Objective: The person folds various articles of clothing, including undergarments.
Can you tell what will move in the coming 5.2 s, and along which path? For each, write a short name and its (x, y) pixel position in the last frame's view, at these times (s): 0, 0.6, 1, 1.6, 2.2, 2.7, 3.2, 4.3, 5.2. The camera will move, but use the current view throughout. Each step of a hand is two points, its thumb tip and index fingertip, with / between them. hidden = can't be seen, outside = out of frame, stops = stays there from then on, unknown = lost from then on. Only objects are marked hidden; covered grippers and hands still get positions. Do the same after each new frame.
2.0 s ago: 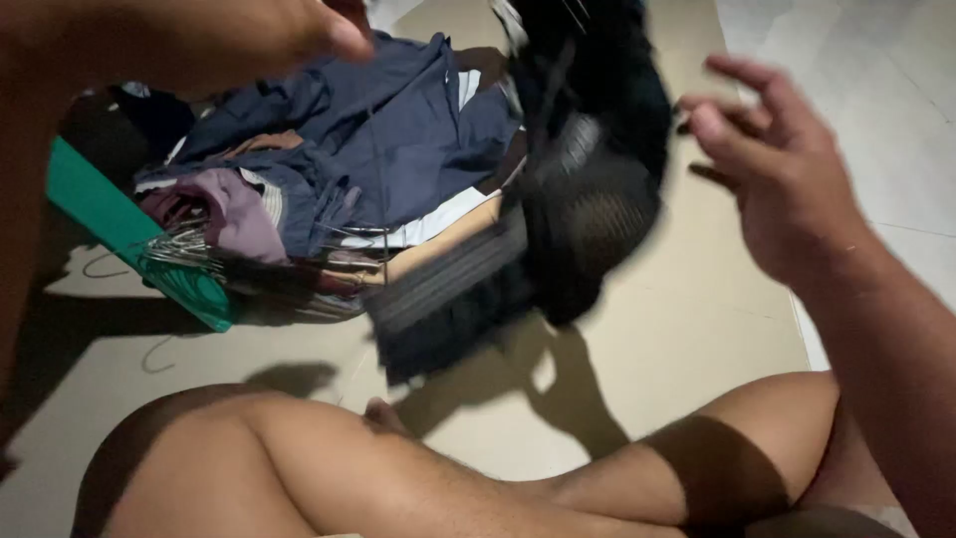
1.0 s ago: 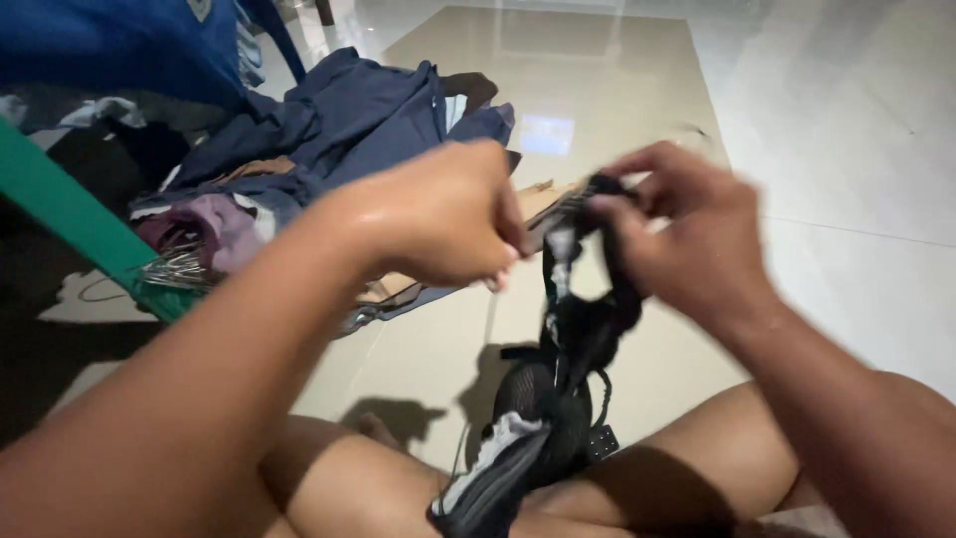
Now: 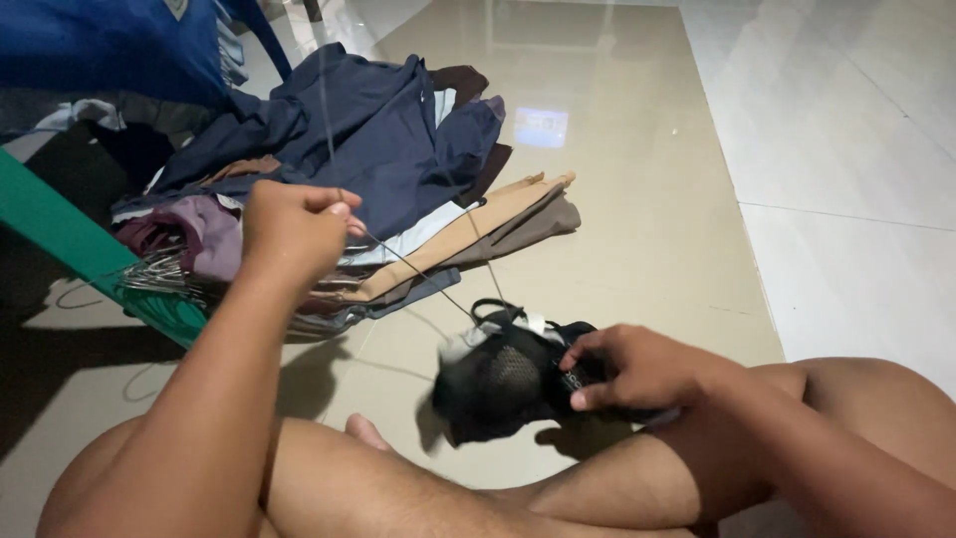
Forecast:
black mesh bra: (500, 381) (531, 393) (567, 357) (550, 347) (686, 223) (628, 293) (566, 316) (561, 301) (591, 268)
black briefs with striped waistband: (565, 366) (486, 386) (496, 339) (491, 344) (544, 373) stops
thin wire hanger: (403, 232) (423, 260) (438, 249) (417, 205) (314, 180) hidden hidden (212, 400) (212, 400)
left hand: (350, 206)/(362, 209) (383, 255)/(388, 261) (392, 250)/(397, 249) (385, 241)/(391, 234) (312, 251)/(323, 234) unknown
right hand: (577, 400)/(567, 374) (535, 357)/(541, 365) (573, 296)/(576, 294) (560, 315)/(580, 316) (769, 138)/(739, 166) (667, 236)/(657, 211) (597, 285)/(594, 233) (587, 301)/(567, 280) (633, 291)/(627, 258)

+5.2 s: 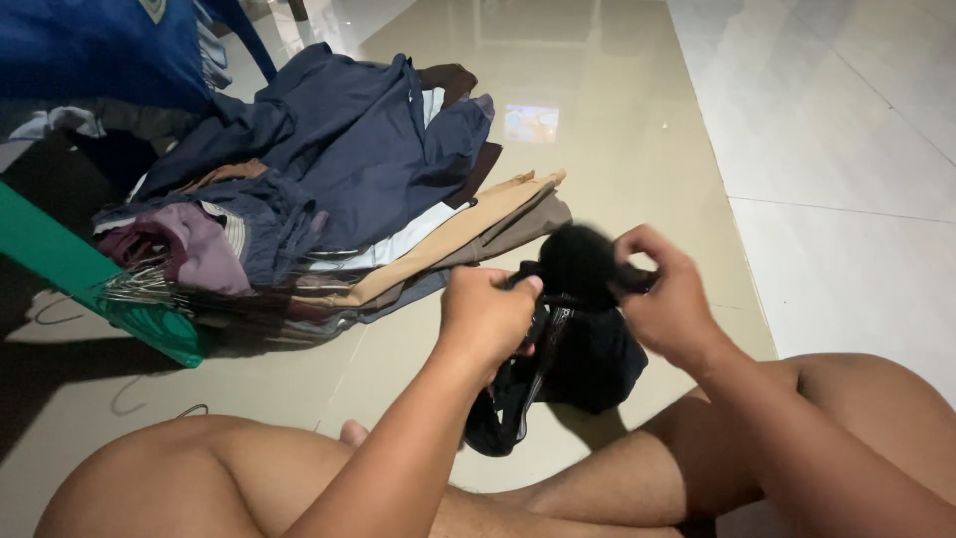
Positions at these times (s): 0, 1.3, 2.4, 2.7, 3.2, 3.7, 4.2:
black mesh bra: (575, 272) (813, 218) (933, 289) (902, 332) stops
black briefs with striped waistband: (575, 366) (575, 366) (593, 344) (591, 350) (494, 419) (503, 324) (435, 445)
left hand: (543, 281)/(540, 297) (718, 255)/(738, 240) (542, 334)/(508, 325) (533, 392)/(538, 361) (458, 350)/(509, 346) (370, 352)/(411, 337) (457, 320)/(487, 329)
right hand: (620, 291)/(613, 258) (780, 249)/(772, 241) (859, 272)/(928, 243) (609, 329)/(572, 305) (584, 377)/(530, 374) (593, 293)/(600, 253) (500, 389)/(490, 319)

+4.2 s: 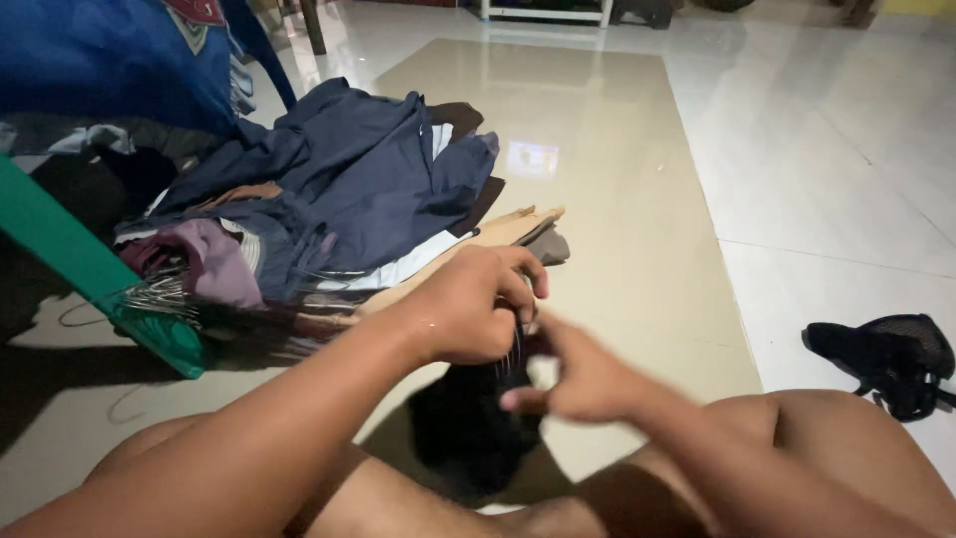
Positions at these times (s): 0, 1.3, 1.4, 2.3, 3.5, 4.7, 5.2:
black briefs with striped waistband: (478, 418) (541, 337) (547, 348) (571, 335) (539, 340) (524, 374) (527, 378)
left hand: (496, 310)/(523, 320) (403, 323)/(414, 304) (406, 310)/(407, 298) (408, 292)/(388, 291) (426, 275)/(422, 260) (458, 340)/(463, 318) (446, 337)/(458, 333)
right hand: (528, 382)/(520, 317) (718, 258)/(708, 255) (710, 262)/(700, 260) (730, 259)/(719, 266) (660, 288)/(653, 277) (611, 344)/(592, 313) (614, 346)/(603, 335)

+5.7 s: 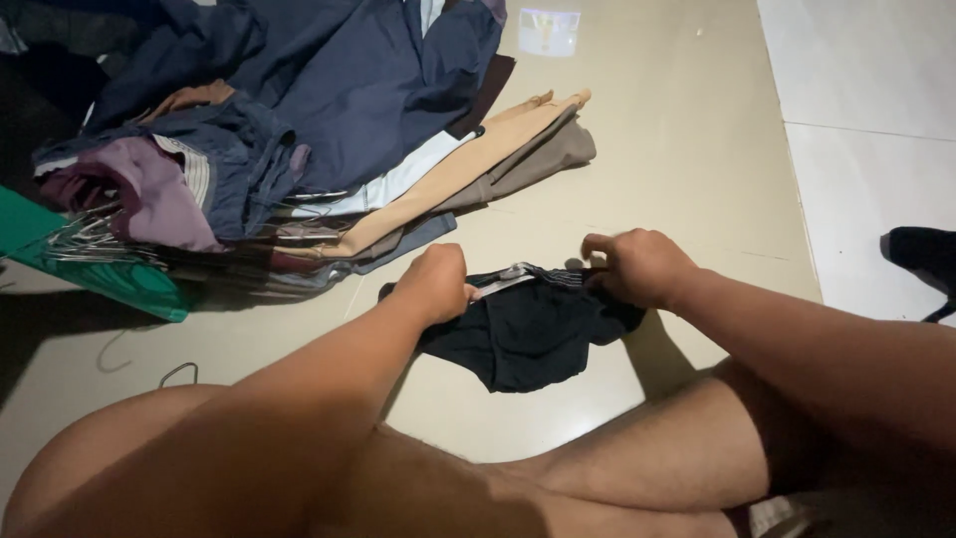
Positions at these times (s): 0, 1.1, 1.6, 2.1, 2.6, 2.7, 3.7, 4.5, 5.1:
black briefs with striped waistband: (523, 326) (528, 336) (528, 329) (523, 326) (530, 322) (532, 328) (555, 284) (546, 295) (567, 292)
left hand: (478, 287)/(455, 277) (479, 320)/(476, 304) (472, 310)/(488, 300) (473, 309)/(485, 301) (494, 304)/(488, 288) (501, 314)/(500, 285) (526, 340)/(538, 310) (523, 317)/(525, 289) (550, 327)/(539, 313)
right hand: (593, 276)/(594, 268) (578, 301)/(577, 290) (578, 297)/(563, 293) (584, 328)/(575, 317) (575, 321)/(571, 294) (578, 320)/(571, 303) (585, 372)/(545, 356) (537, 297)/(525, 272) (533, 231)/(565, 242)

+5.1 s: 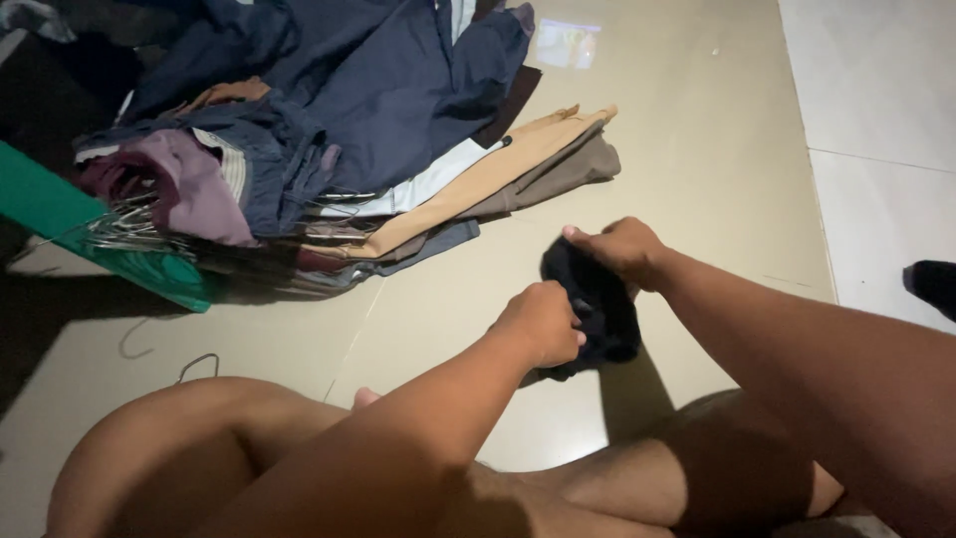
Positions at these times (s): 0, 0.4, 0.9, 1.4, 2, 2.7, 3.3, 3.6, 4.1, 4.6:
black briefs with striped waistband: (595, 306) (609, 314) (591, 322) (580, 334) (592, 346) (585, 292) (577, 316) (588, 298) (589, 339) (583, 341)
left hand: (579, 341)/(567, 326) (570, 335)/(571, 317) (565, 328)/(561, 318) (576, 294)/(544, 315) (580, 329)/(560, 301) (549, 287)/(559, 270) (567, 311)/(570, 289) (596, 342)/(577, 306) (571, 327)/(584, 311) (566, 332)/(558, 304)
right hand: (563, 243)/(593, 256) (620, 256)/(627, 252) (590, 315)/(568, 275) (596, 328)/(568, 316) (595, 341)/(617, 333) (629, 281)/(626, 288) (609, 317)/(592, 307) (611, 311)/(585, 300) (605, 322)/(593, 315) (593, 346)/(602, 327)

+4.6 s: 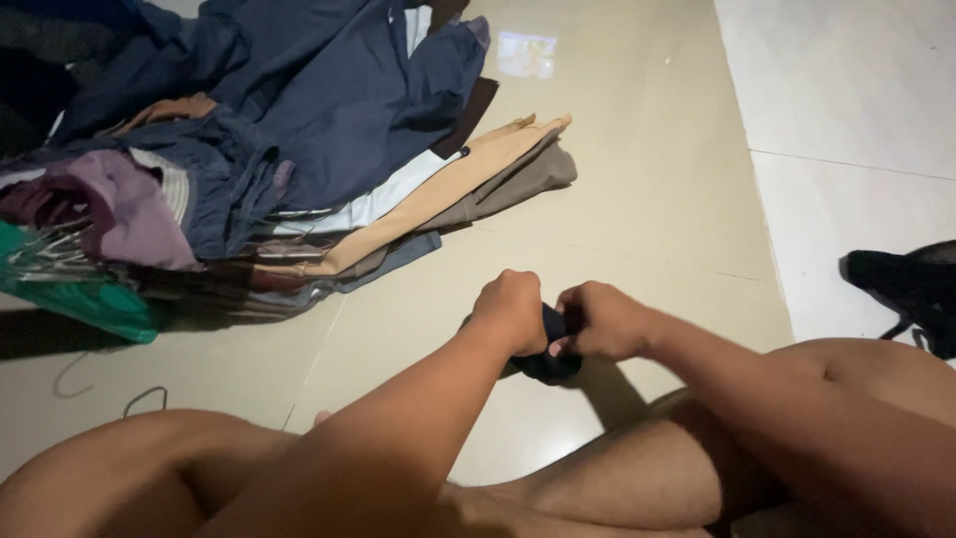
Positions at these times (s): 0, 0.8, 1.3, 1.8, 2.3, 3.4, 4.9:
black briefs with striped waistband: (550, 347) (578, 333) (563, 353) (575, 337) (568, 358) (572, 349) outside
left hand: (533, 338)/(525, 311) (546, 366)/(562, 300) (552, 364)/(531, 332) (548, 349)/(553, 320) (541, 363)/(537, 330) (557, 390)/(552, 326) (863, 268)/(832, 253)
right hand: (559, 352)/(567, 332) (578, 331)/(572, 308) (584, 351)/(587, 328) (574, 356)/(586, 332) (581, 369)/(584, 333) (579, 337)/(593, 321) outside

